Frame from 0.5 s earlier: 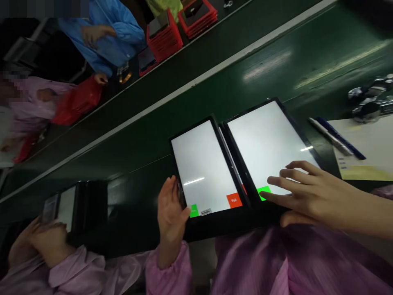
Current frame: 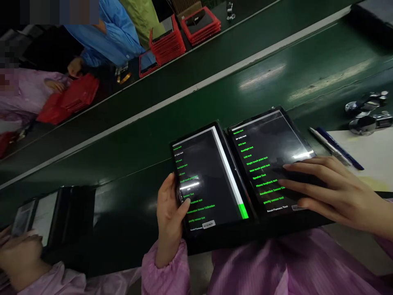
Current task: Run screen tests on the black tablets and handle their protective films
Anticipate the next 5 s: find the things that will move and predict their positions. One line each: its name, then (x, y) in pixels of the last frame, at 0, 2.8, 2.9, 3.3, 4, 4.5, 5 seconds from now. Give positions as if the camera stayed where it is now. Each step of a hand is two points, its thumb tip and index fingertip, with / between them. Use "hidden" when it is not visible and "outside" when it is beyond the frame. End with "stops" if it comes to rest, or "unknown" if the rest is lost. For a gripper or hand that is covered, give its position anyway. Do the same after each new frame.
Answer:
black tablet: (275, 162) (280, 168) (278, 172) stops
left hand: (187, 197)/(171, 177) (157, 149)/(173, 143) (155, 165)/(166, 155) (179, 217)/(167, 201) (175, 164)/(177, 147) (176, 156)/(182, 150) (178, 158)/(183, 153)
right hand: (293, 196)/(278, 182) (304, 104)/(269, 95) unknown

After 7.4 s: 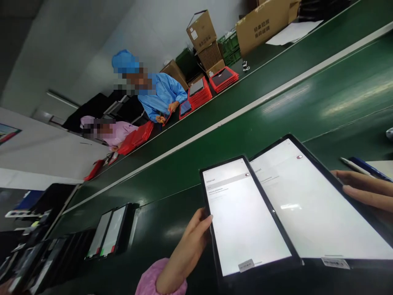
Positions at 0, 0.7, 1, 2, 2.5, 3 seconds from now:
black tablet: (244, 217) (208, 140) (228, 146) stops
black tablet: (316, 205) (284, 146) (273, 125) stops
left hand: (215, 215)/(216, 212) (195, 138)/(198, 139) (191, 152)/(200, 157) (233, 262)/(223, 249) (228, 255)/(224, 260) (228, 249)/(222, 249)

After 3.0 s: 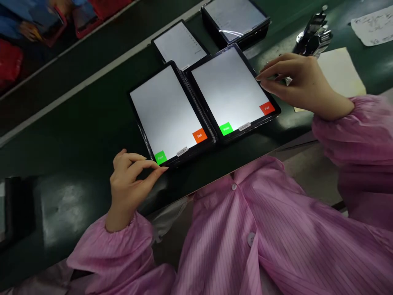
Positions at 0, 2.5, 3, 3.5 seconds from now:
clear protective film: (168, 115) (196, 186) (184, 164) (165, 126)
left hand: (163, 165)/(156, 167) (50, 207)/(69, 196) (79, 177)/(69, 172) (121, 85)/(128, 79)

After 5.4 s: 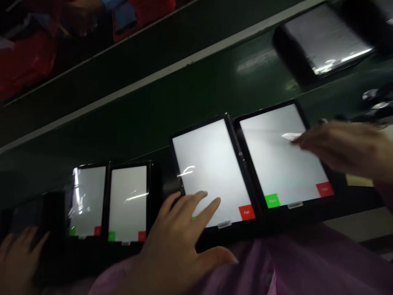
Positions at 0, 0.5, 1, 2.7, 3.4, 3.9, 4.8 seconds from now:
clear protective film: (284, 156) (288, 158) (293, 160) (287, 133) (283, 158) (277, 156) hidden

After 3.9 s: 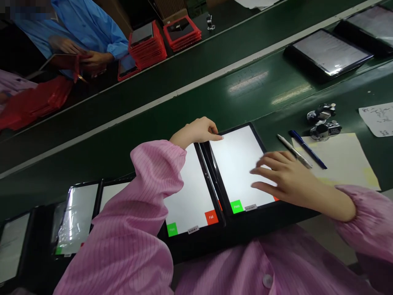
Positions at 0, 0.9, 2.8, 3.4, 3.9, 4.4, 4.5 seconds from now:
black tablet: (243, 169) (243, 169) (251, 174) (249, 174) (250, 170) stops
left hand: (222, 140)/(217, 138) (157, 241)/(153, 224) (140, 159)/(178, 156) (140, 159)/(170, 155) (140, 154)/(163, 151) (158, 227)/(155, 208) (164, 230)/(156, 211)
right hand: (256, 183)/(251, 175) (247, 200)/(244, 195) (247, 104)/(235, 126) (252, 108)/(234, 126) (251, 101)/(235, 122) (235, 225)/(234, 213) (233, 215)/(231, 210)

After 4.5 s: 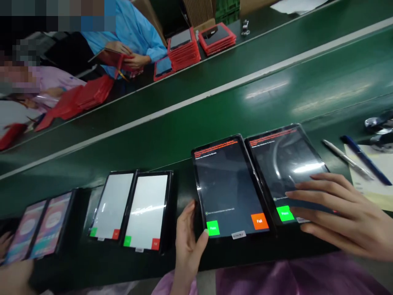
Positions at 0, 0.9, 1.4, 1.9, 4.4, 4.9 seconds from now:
black tablet: (229, 190) (229, 190) (229, 190) (229, 190) hidden (213, 100)
black tablet: (290, 174) (290, 174) (290, 174) (290, 174) hidden (306, 73)
left hand: (200, 228)/(190, 207) (198, 172)/(203, 163) (200, 162)/(205, 156) (198, 169)/(201, 157) unknown
right hand: (304, 222)/(292, 215) (269, 150)/(262, 146) (263, 149)/(256, 146) (286, 137)/(278, 133) unknown

